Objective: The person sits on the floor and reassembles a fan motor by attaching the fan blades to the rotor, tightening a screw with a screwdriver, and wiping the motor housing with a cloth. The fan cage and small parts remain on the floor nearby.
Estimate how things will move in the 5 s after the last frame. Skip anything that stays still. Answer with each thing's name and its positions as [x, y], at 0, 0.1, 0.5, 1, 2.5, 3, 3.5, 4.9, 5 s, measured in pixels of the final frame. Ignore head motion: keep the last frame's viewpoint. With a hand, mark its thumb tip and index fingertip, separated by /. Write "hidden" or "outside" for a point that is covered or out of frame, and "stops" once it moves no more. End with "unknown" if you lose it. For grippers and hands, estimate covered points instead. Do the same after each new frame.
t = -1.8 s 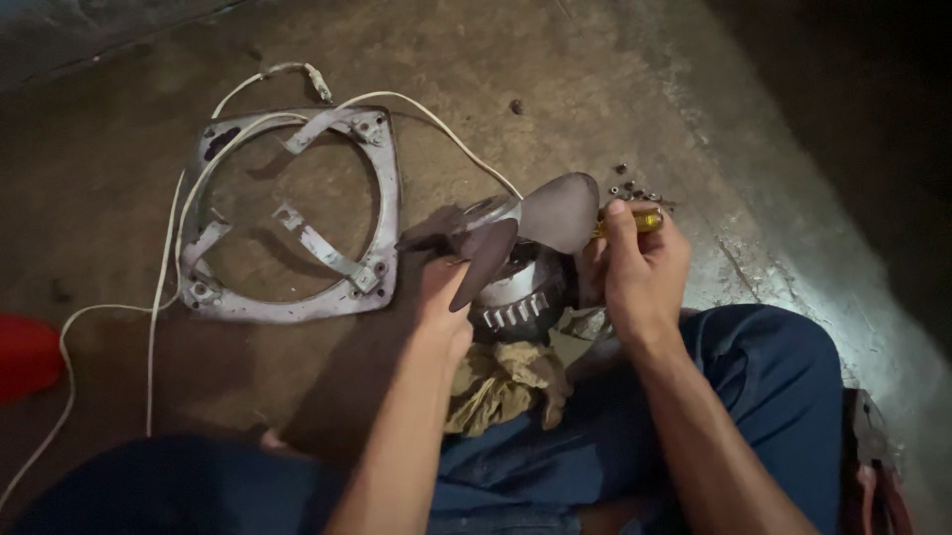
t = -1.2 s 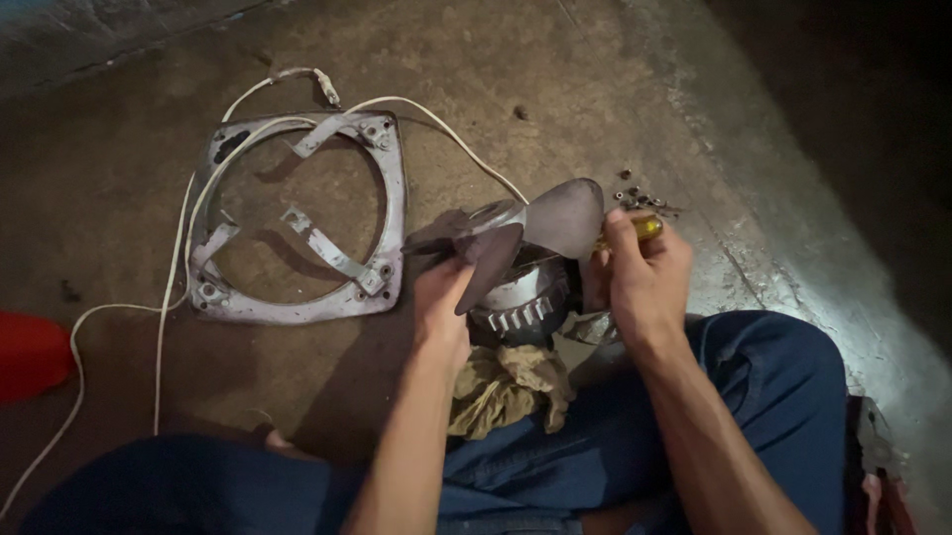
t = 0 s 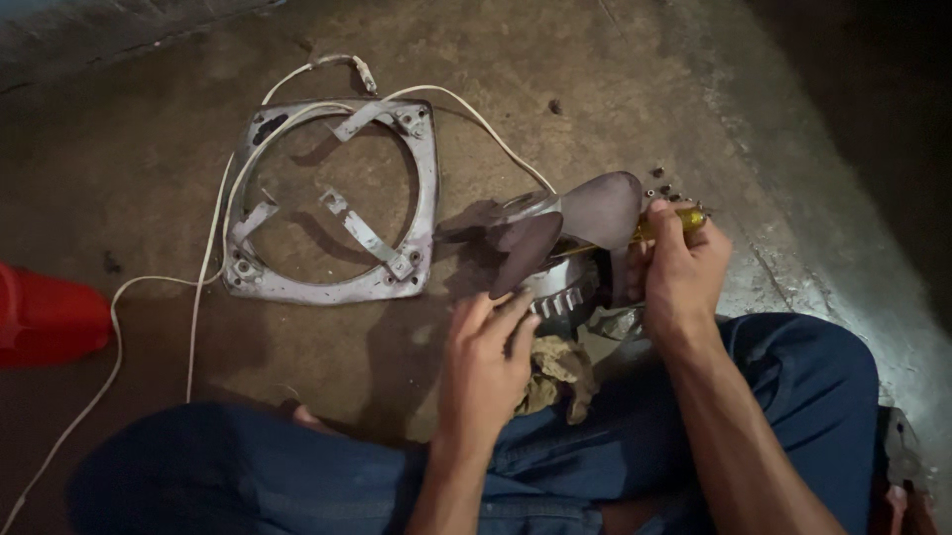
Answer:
yellow screwdriver: [678, 221] [683, 221] [683, 222] [696, 214] [685, 201] [683, 200] [685, 199] [685, 208] [683, 207]
left hand: [535, 319]/[528, 292] [537, 317]/[533, 296] [467, 276]/[482, 294] [512, 259]/[517, 265] [515, 252]/[510, 248] [523, 253]/[532, 237] [526, 256]/[537, 245] stops

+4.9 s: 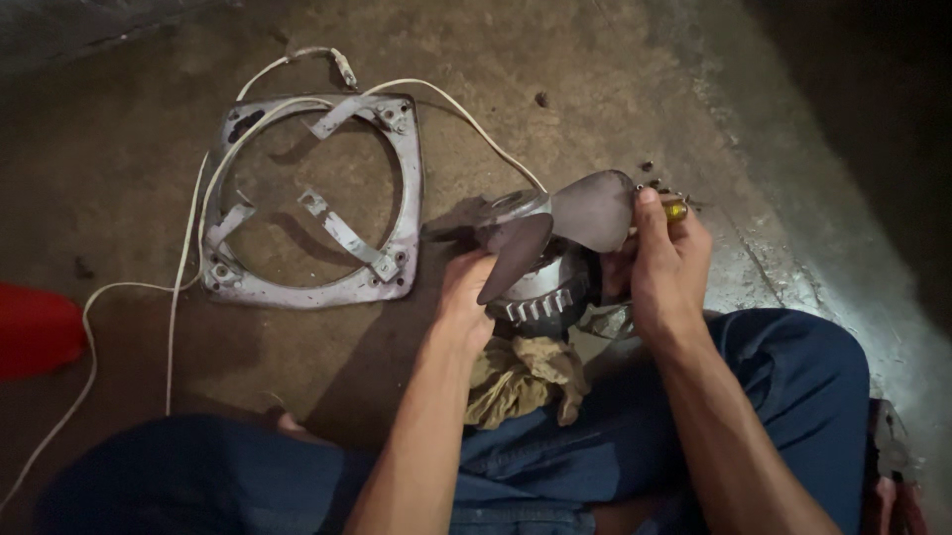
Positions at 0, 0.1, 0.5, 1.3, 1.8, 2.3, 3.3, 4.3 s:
yellow screwdriver: [672, 211] [671, 211] [673, 211] [782, 227] [712, 247] stops
left hand: [510, 258]/[519, 248] [507, 256]/[516, 246] [505, 253]/[514, 237] [501, 255]/[510, 245] [509, 253]/[515, 236] [513, 256]/[520, 240] [510, 254]/[519, 240] [472, 262]/[489, 246]
right hand: [648, 193]/[630, 219] [648, 191]/[631, 219] [648, 189]/[629, 214] [768, 244]/[776, 242] [751, 226]/[765, 229] [745, 227]/[757, 228] [710, 215]/[714, 203] [569, 343]/[584, 247]

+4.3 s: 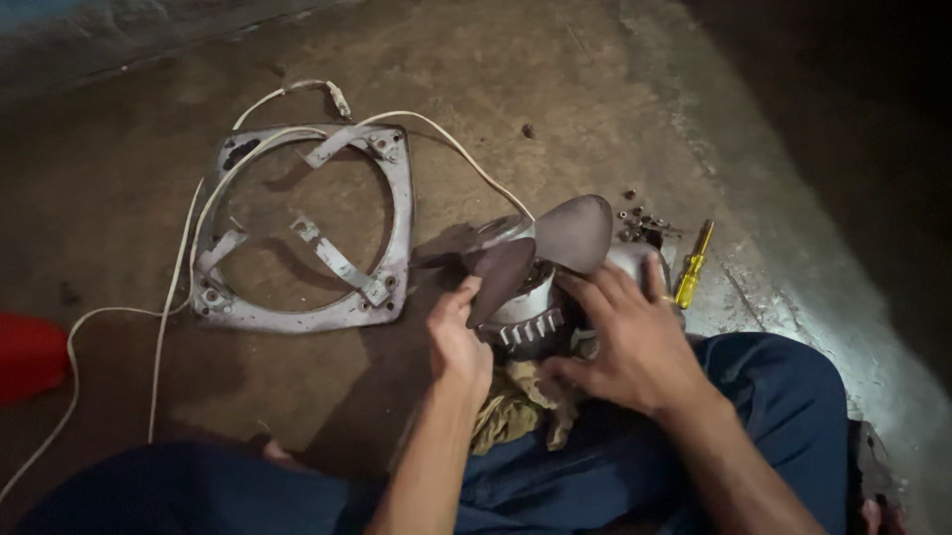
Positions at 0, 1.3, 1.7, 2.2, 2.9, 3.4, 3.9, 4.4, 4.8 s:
fan motor with blades: [524, 293] [526, 297] [519, 288] [519, 292] [525, 291] [535, 290] [528, 290] [513, 281] [494, 258]
beige cloth rag: [524, 404] [496, 445] [593, 295] [559, 316] [516, 342] [540, 375] [554, 406] [545, 400] [545, 400]
silver cylindrical motor housing: [631, 267] [631, 267] [631, 267] [631, 267] [631, 267] [631, 267] [631, 267] [618, 299] [655, 297]
left hand: [463, 287]/[479, 272] [476, 392]/[504, 381] [515, 325]/[491, 278] [519, 330]/[497, 286] [514, 328]/[492, 274] [533, 329]/[505, 295] [560, 341]/[485, 272] [547, 326]/[516, 275] [486, 285]/[498, 255]
right hand: [557, 367]/[570, 273] [500, 438]/[505, 378] [532, 325]/[517, 296] [571, 310]/[551, 272] [566, 381]/[553, 355] [535, 389]/[568, 351] [586, 389]/[613, 384] [621, 355]/[641, 256] [645, 374]/[706, 241]

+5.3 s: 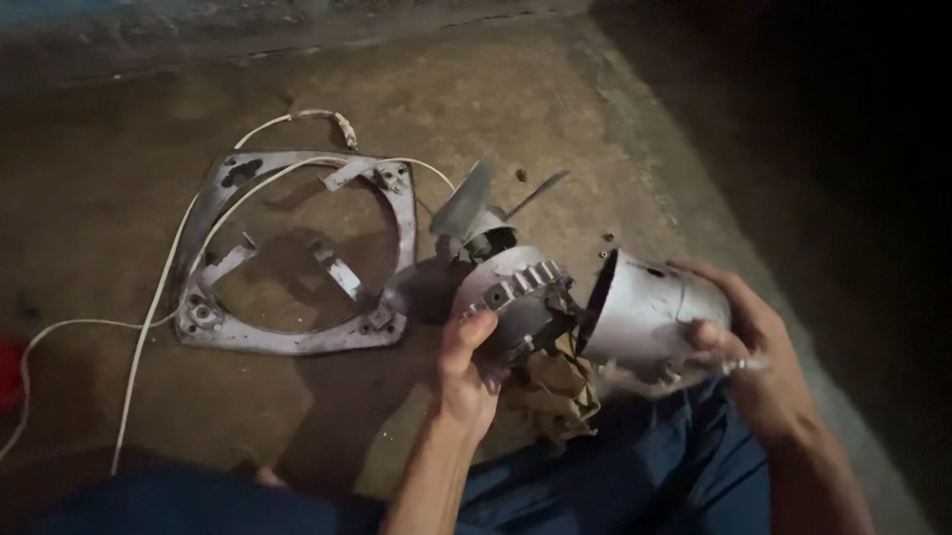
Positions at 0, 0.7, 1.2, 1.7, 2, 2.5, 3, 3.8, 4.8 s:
fan motor with blades: [503, 282] [497, 276] [495, 284] [494, 279] [484, 281] [512, 300] [514, 299] [497, 283] [495, 311]
beige cloth rag: [550, 395] [550, 395] [550, 395] [550, 395] [550, 395] [550, 395] [550, 395] hidden [530, 364]
silver cylindrical motor housing: [654, 317] [585, 351] [585, 348] [567, 348] [558, 346] [552, 387] [566, 387] [551, 386] [520, 453]
left hand: [485, 319]/[505, 275] [493, 315]/[503, 277] [493, 312]/[502, 279] [489, 314]/[496, 278] [480, 324]/[495, 281] [502, 349]/[514, 288] [497, 348]/[512, 289] [451, 329]/[512, 299] [471, 346]/[494, 298]
right hand: [692, 322]/[682, 271] [600, 382]/[646, 310] [609, 374]/[659, 313] [599, 374]/[629, 318] [588, 377]/[632, 319] [557, 334]/[581, 299] [596, 297]/[605, 299] [584, 434]/[584, 395] [563, 391]/[553, 356]

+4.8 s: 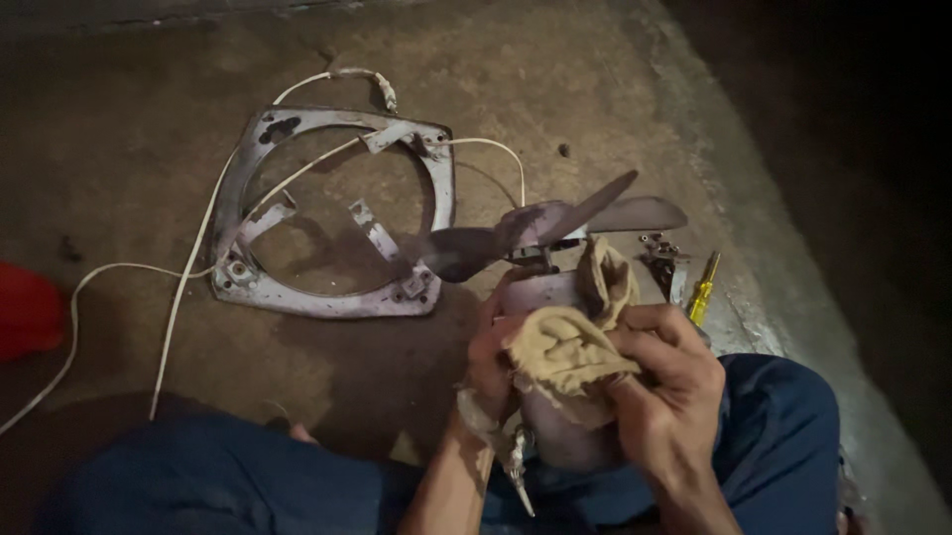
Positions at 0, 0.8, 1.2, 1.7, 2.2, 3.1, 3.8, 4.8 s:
fan motor with blades: [543, 285] [542, 290] [540, 298] [523, 284] [520, 292] [543, 272] [539, 274] [529, 288]
beige cloth rag: [573, 342] [581, 324] [637, 362] [612, 344] [611, 320] [621, 297] [638, 329] [583, 283]
silver cylindrical motor housing: [571, 428] [551, 434] [554, 432] [542, 415] [545, 423] [548, 394] [570, 402] [569, 416]
left hand: [518, 318]/[540, 272] [493, 305]/[551, 304] [473, 308]/[519, 299] [476, 304]/[521, 297] [479, 304]/[522, 296] [493, 285]/[537, 285] [478, 293]/[518, 288] [461, 290]/[525, 277]
right hand: [610, 371]/[603, 335] [603, 380]/[575, 355] [671, 365]/[651, 337] [634, 360]/[616, 335] [613, 358]/[592, 324] [578, 353]/[577, 322] [628, 328]/[625, 305] [604, 298]/[569, 270]

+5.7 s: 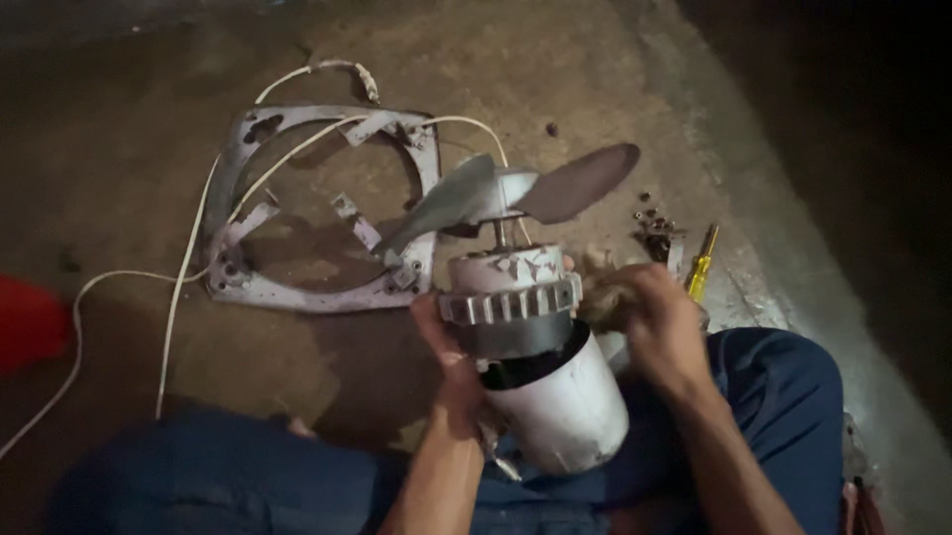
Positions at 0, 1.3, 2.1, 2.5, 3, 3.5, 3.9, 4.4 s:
fan motor with blades: [509, 285] [534, 273] [509, 267] [537, 285] [544, 276] [524, 286] stops
beige cloth rag: [602, 303] [635, 313] [615, 301] [626, 321] [620, 311] [596, 316] [579, 315] [592, 327]
silver cylindrical motor housing: [558, 407] [571, 386] [557, 377] [579, 406] [567, 400] stops
left hand: [431, 286]/[502, 257] [483, 289]/[524, 281] [448, 280]/[499, 270] [464, 292]/[522, 284] [478, 288]/[514, 280] [468, 280]/[510, 276] [467, 279]/[513, 270] [470, 277]/[502, 272]
right hand: [621, 289]/[608, 272] [650, 317]/[652, 285] [638, 308]/[635, 282] [635, 303]/[614, 291] [610, 304]/[607, 296] [600, 310]/[594, 297] [581, 336]/[573, 318] [598, 318]/[584, 314]

